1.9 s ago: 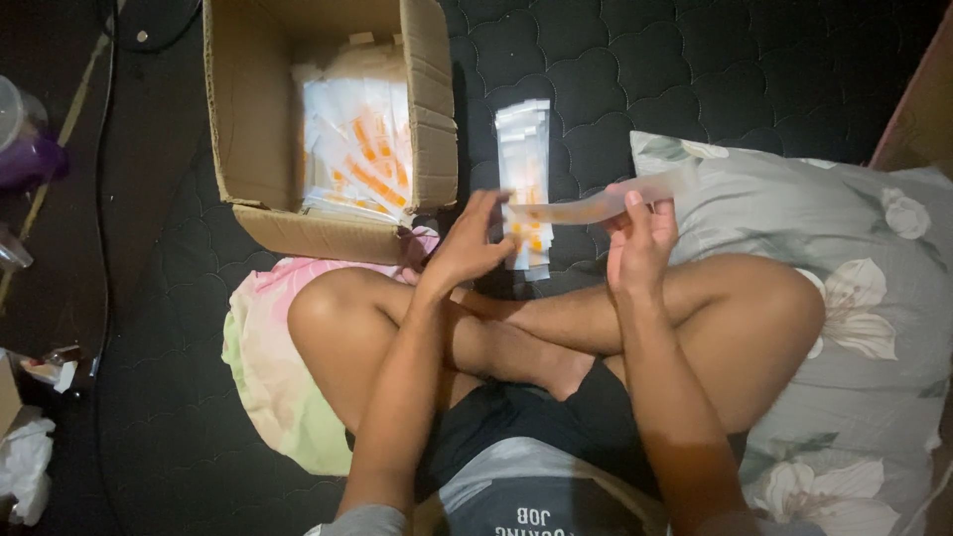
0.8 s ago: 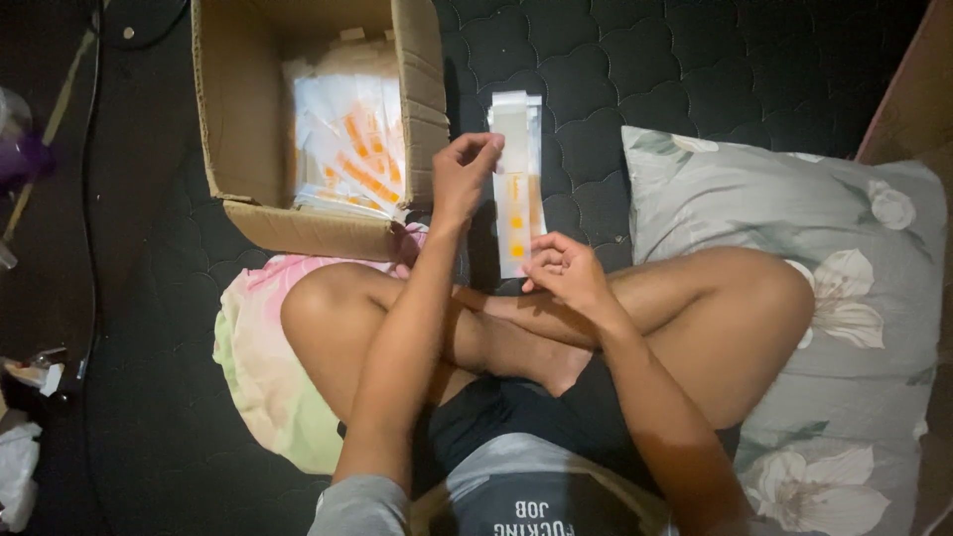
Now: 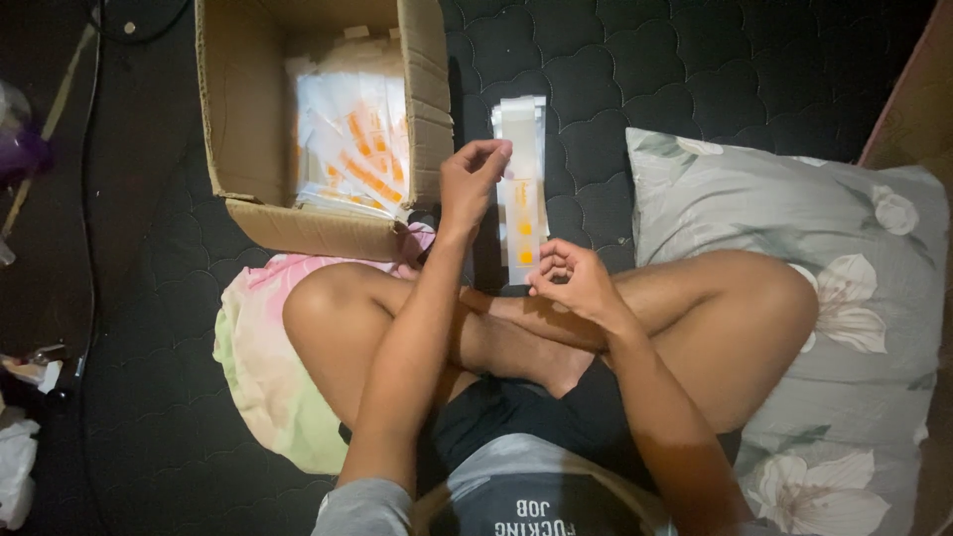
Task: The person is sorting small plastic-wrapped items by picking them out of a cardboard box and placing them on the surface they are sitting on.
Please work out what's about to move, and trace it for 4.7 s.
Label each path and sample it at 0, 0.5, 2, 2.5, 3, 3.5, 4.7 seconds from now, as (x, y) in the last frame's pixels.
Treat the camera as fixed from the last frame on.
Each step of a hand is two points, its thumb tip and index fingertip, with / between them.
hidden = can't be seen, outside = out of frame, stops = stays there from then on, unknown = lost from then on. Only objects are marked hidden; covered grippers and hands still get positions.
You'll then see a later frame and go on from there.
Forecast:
clear plastic sleeve with orange print: (520, 192) (521, 193) (548, 224) (527, 232) (527, 231) (526, 233) (633, 241)
left hand: (510, 146)/(508, 142) (511, 149)/(509, 146) (547, 191)/(545, 191) (518, 160)/(515, 165) (517, 159)/(516, 163) (519, 160)/(519, 165) (544, 235)/(550, 230)
right hand: (532, 282)/(533, 259) (530, 286)/(530, 265) (555, 215)/(579, 197) (528, 287)/(542, 227) (526, 304)/(522, 249) (526, 308)/(518, 254) (553, 225)/(556, 220)

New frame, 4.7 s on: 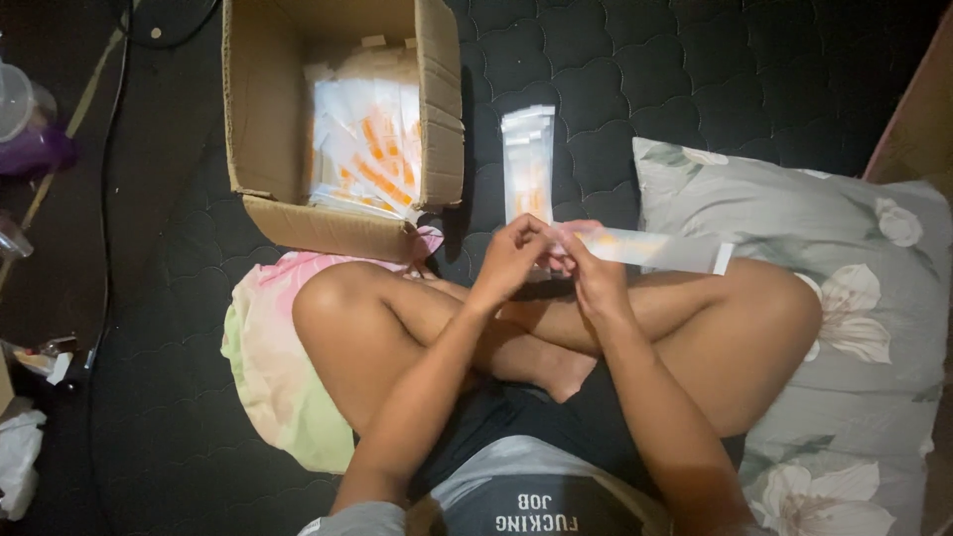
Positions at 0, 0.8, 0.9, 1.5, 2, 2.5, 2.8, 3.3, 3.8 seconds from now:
clear plastic sleeve with orange print: (640, 249) (566, 212) (565, 212) (562, 211) (559, 210) (587, 214) (595, 228) (563, 237) (526, 234)
left hand: (553, 240)/(558, 236) (473, 203)/(475, 198) (470, 203)/(472, 199) (471, 203)/(473, 196) (470, 198)/(470, 191) (495, 216)/(493, 213) (540, 261)/(547, 234) (551, 223)/(555, 223) (518, 180)/(520, 180)
right hand: (561, 232)/(564, 227) (626, 207)/(625, 206) (623, 209)/(621, 207) (623, 211)/(618, 204) (620, 214)/(620, 209) (648, 204)/(650, 206) (599, 214)/(604, 213) (560, 228)/(566, 220) (530, 294)/(531, 250)

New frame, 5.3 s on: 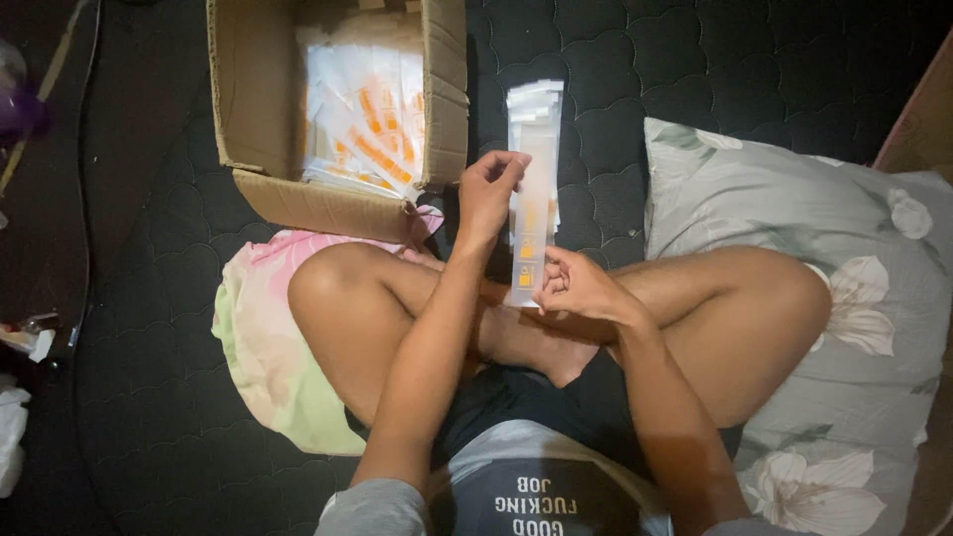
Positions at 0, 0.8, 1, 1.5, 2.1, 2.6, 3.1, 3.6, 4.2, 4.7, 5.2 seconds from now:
clear plastic sleeve with orange print: (532, 219) (564, 190) (562, 201) (597, 230) (537, 192) (541, 190) (539, 190) (536, 189) (586, 194) (570, 234) (561, 219)
left hand: (525, 161)/(527, 159) (506, 182)/(505, 179) (532, 204)/(525, 197) (544, 226)/(539, 223) (479, 194)/(469, 187) (480, 193)/(473, 191) (478, 193)/(471, 193) (474, 189)/(470, 192) (512, 217)/(507, 208) (564, 230)/(566, 214) (550, 178)/(548, 179)
right hand: (536, 304)/(519, 256) (653, 201)/(632, 207) (623, 209)/(598, 215) (559, 223)/(565, 225) (623, 198)/(626, 198) (628, 195)/(633, 193) (625, 198)/(632, 196) (623, 196)/(627, 194) (661, 186)/(668, 184) (574, 211)/(579, 198) (564, 221)/(584, 175)

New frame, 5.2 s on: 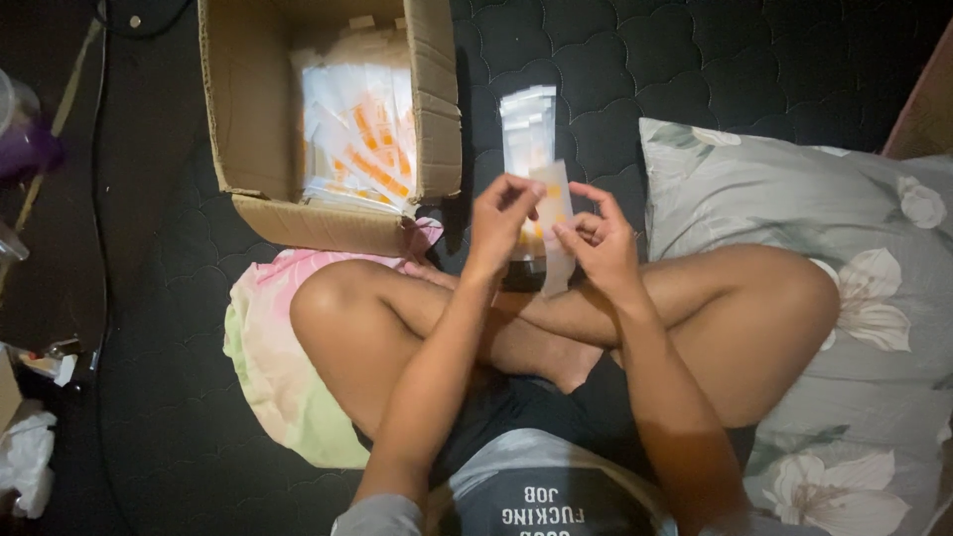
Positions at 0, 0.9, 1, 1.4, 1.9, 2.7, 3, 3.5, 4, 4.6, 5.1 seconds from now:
clear plastic sleeve with orange print: (555, 228) (542, 209) (543, 210) (541, 211) (540, 212) (553, 227) (572, 223) (568, 202) (537, 194) stops
left hand: (542, 187)/(540, 189) (536, 142)/(534, 139) (538, 145)/(535, 141) (539, 146)/(535, 142) (535, 147)/(533, 143) (533, 187)/(537, 189) (563, 240)/(562, 230) (563, 189)/(563, 187) (528, 150)/(526, 152) stops
right hand: (559, 229)/(577, 182) (550, 271)/(545, 241) (551, 271)/(547, 242) (547, 274)/(540, 255) (547, 276)/(536, 259) (566, 245)/(568, 237) (599, 206)/(593, 203) (597, 194)/(568, 192) (552, 252)/(539, 251) (549, 264)/(536, 270) (548, 265)/(536, 271)

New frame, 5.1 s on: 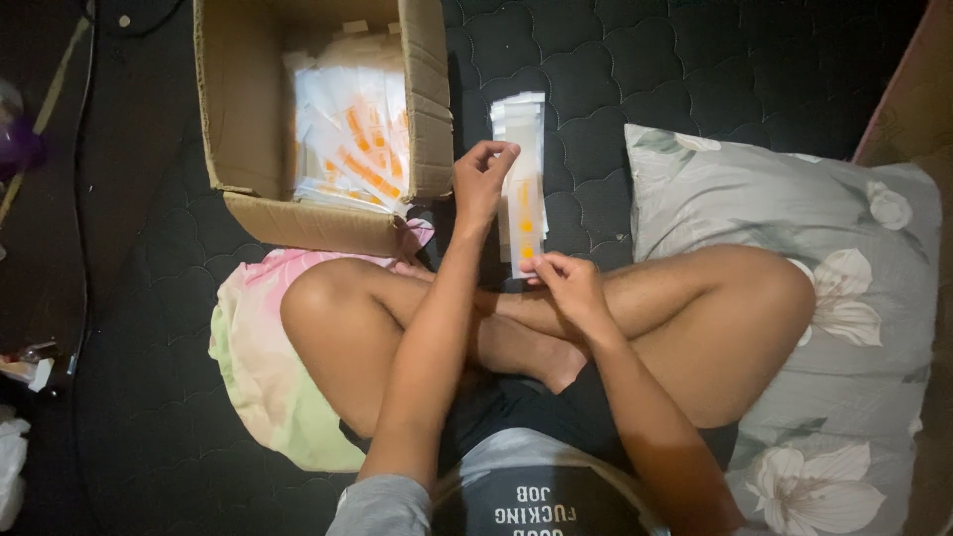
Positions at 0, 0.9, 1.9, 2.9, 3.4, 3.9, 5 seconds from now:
clear plastic sleeve with orange print: hidden hidden (359, 141) (463, 196) (527, 237) (520, 229) (544, 204)
left hand: (515, 147)/(511, 147) (514, 170)/(491, 132) (336, 170)/(343, 173) (463, 219)/(458, 184) (510, 237)/(510, 231) (465, 219)/(468, 219) (464, 199)/(469, 195)
right hand: (535, 259)/(524, 265) (516, 271)/(530, 248) (376, 189)/(373, 171) (490, 186)/(499, 184) (543, 231)/(532, 224) (566, 233)/(563, 225) (632, 200)/(633, 190)

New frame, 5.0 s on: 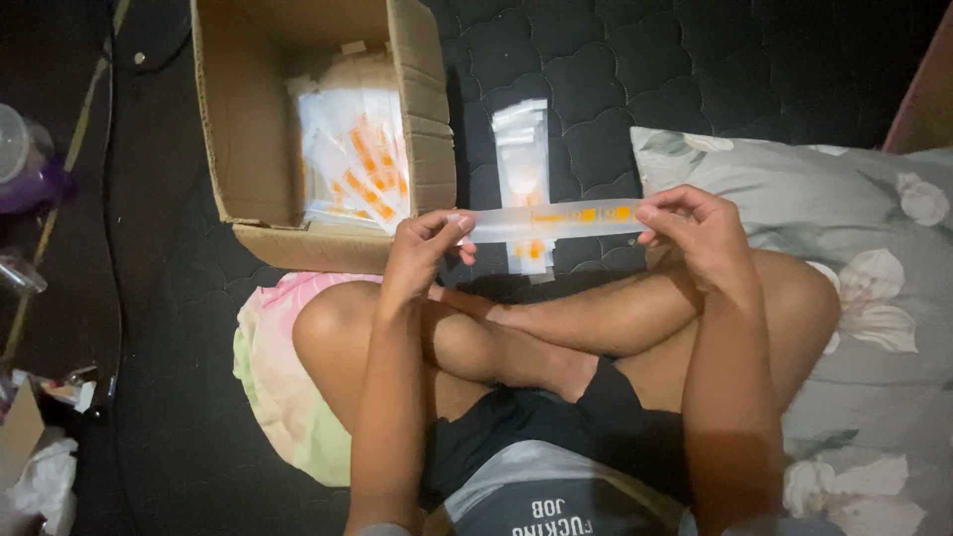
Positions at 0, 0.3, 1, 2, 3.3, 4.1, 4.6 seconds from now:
clear plastic sleeve with orange print: (551, 220) (547, 215) (544, 218) (576, 246) (530, 236) stops
left hand: (470, 221)/(476, 214) (468, 215)/(474, 207) (465, 215)/(466, 208) (515, 287)/(519, 281) (510, 155)/(512, 155) stops
right hand: (642, 211)/(643, 200) (637, 205)/(641, 194) (629, 213)/(633, 201) (629, 185)/(632, 182) (542, 294)/(545, 256) (538, 297)/(536, 259) (535, 298)/(536, 260)

